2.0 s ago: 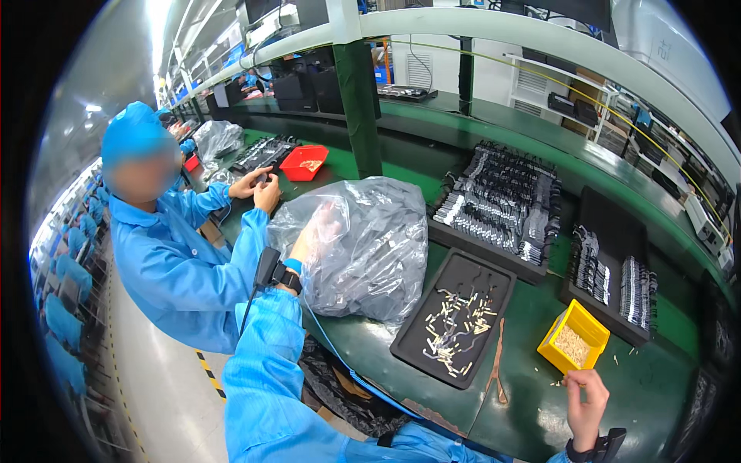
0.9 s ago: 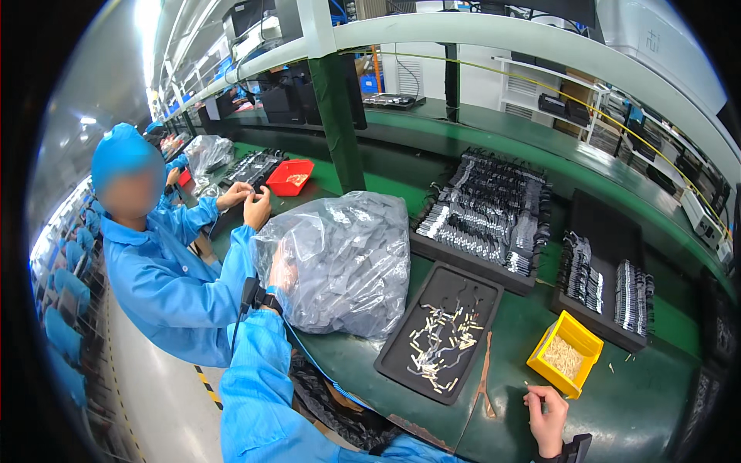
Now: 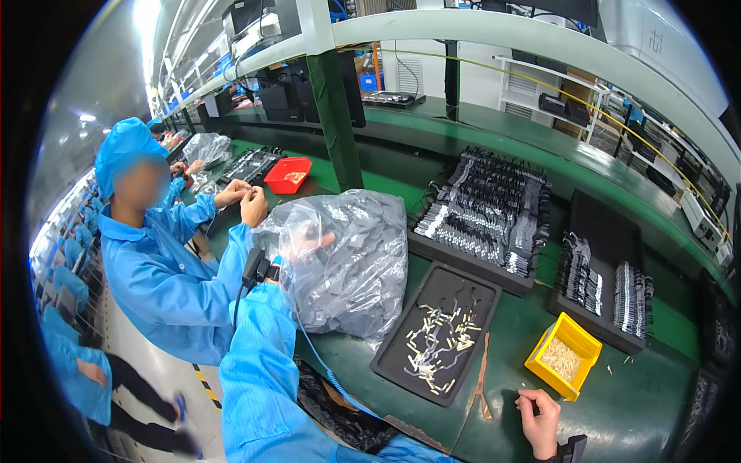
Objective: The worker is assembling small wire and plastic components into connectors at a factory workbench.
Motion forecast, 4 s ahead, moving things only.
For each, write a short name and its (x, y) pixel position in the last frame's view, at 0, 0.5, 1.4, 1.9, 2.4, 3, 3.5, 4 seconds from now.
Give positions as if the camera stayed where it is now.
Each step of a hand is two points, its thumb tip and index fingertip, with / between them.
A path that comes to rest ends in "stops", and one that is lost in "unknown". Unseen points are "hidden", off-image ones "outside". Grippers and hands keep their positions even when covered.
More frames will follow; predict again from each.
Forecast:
left hand: (330, 237)/(317, 236) (331, 237)/(318, 227) (351, 244)/(332, 222) (342, 244)/(330, 226) (332, 248)/(323, 230) (287, 242)/(287, 235) (262, 251)/(253, 245) (242, 252)/(234, 249)

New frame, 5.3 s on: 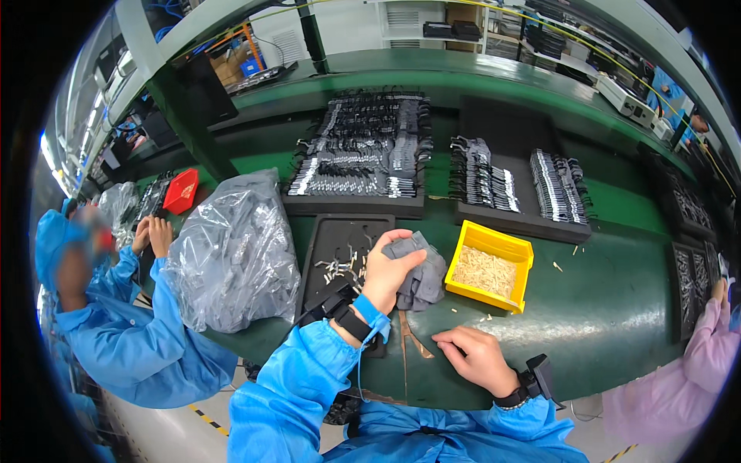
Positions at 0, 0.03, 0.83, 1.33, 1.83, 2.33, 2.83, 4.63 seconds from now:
thin black flex cable with tabs: hidden hidden hidden (329, 297) (334, 281) (350, 300) (340, 286) (449, 269)
left hand: (424, 254)/(411, 233) (427, 257)/(416, 235) (342, 323)/(336, 309) (323, 304)/(322, 297) (330, 289)/(330, 284) (336, 302)/(338, 297) (328, 296)/(335, 287) (439, 273)/(443, 267)
right hand: (444, 344)/(441, 340) (444, 345)/(442, 340) (445, 346)/(442, 342) (447, 342)/(443, 338) (417, 344)/(414, 333) (364, 305)/(368, 301) (369, 294)/(366, 280) (464, 278)/(470, 268)

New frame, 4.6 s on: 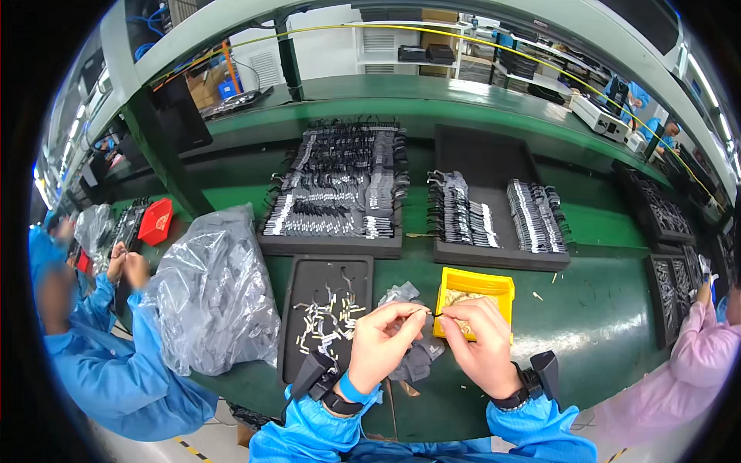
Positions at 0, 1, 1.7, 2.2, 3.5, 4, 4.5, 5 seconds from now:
thin black flex cable with tabs: (431, 314) (425, 307) (435, 321) (426, 308) (437, 314) (444, 319) (448, 327) (428, 326)
left hand: (421, 317)/(424, 310) (412, 314)/(420, 297) (424, 327)/(425, 324) (415, 321)/(420, 305) (422, 329)/(432, 307) (420, 341)/(443, 314) (429, 341)/(443, 321) (423, 327)/(425, 312)
right hand: (446, 322)/(452, 313) (498, 296)/(500, 295) (441, 329)/(443, 321) (496, 300)/(496, 297) (452, 327)/(456, 320) (448, 330)/(451, 324) (462, 328)/(465, 325) (481, 313)/(484, 304)

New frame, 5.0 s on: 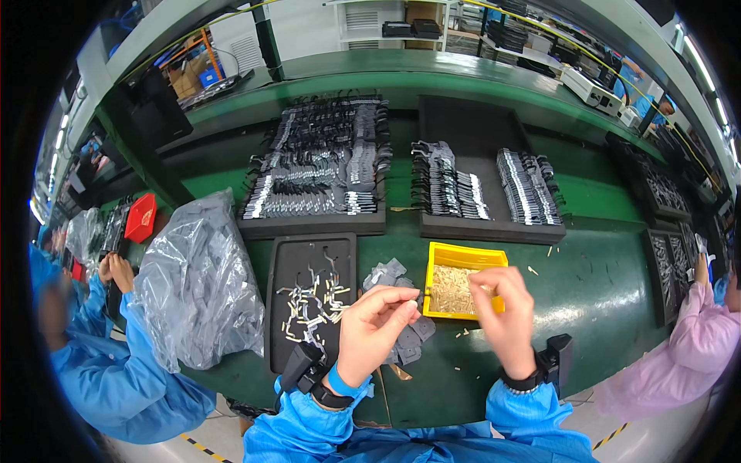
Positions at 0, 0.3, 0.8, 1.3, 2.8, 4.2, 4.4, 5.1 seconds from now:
thin black flex cable with tabs: (417, 307) (424, 311) (419, 307) (428, 348) (430, 361) (404, 377) stops
single flat gray plastic piece: hidden hidden hidden hidden (404, 371) (397, 384) stops
left hand: (411, 308)/(414, 292) (421, 318)/(420, 291) (413, 313)/(409, 282) (425, 343)/(426, 312) (397, 367)/(407, 356) (392, 376)/(399, 372) stops
right hand: (474, 291)/(477, 281) (435, 315)/(441, 307) (490, 294)/(496, 291) (446, 358)/(440, 355) (437, 369)/(431, 371) (409, 384)/(406, 389) stops

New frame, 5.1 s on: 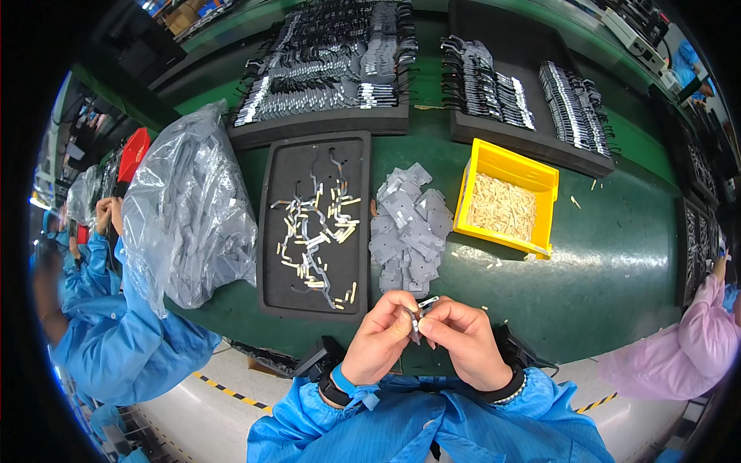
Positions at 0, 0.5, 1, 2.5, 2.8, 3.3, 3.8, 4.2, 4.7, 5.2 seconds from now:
thin black flex cable with tabs: (420, 316) (421, 317) (421, 317) (423, 346) (410, 343) (410, 359) (398, 334) (400, 330) (414, 322) (399, 332)
single flat gray plastic piece: (412, 324) (413, 325) (413, 325) (408, 333) (406, 336) (411, 351) (414, 322) stops
left hand: (407, 313)/(413, 309) (408, 314)/(414, 310) (408, 314)/(414, 310) (404, 311)/(414, 306) (407, 314)/(420, 315) (416, 329)/(444, 323) (423, 330)/(425, 296) (421, 329)/(425, 297) (412, 323)/(422, 296) (419, 323)/(423, 305)

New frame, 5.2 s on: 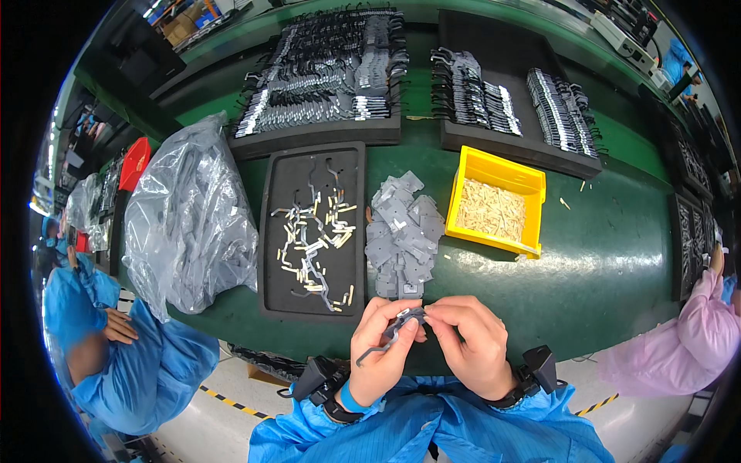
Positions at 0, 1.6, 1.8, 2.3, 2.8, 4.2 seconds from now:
thin black flex cable with tabs: (394, 331) (384, 329) (384, 326) (380, 322) (389, 302) hidden
single flat gray plastic piece: (406, 318) (399, 321) (403, 320) (399, 316) (404, 301) hidden
left hand: (413, 322)/(417, 305) (407, 325)/(412, 316) (405, 323)/(412, 314) (403, 320)/(409, 311) (403, 306)/(403, 285) (414, 287)/(421, 291)
right hand: (435, 317)/(437, 308) (422, 334)/(421, 323) (422, 333)/(425, 320) (419, 330)/(423, 321) (418, 313)/(417, 306) (442, 313)/(440, 307)

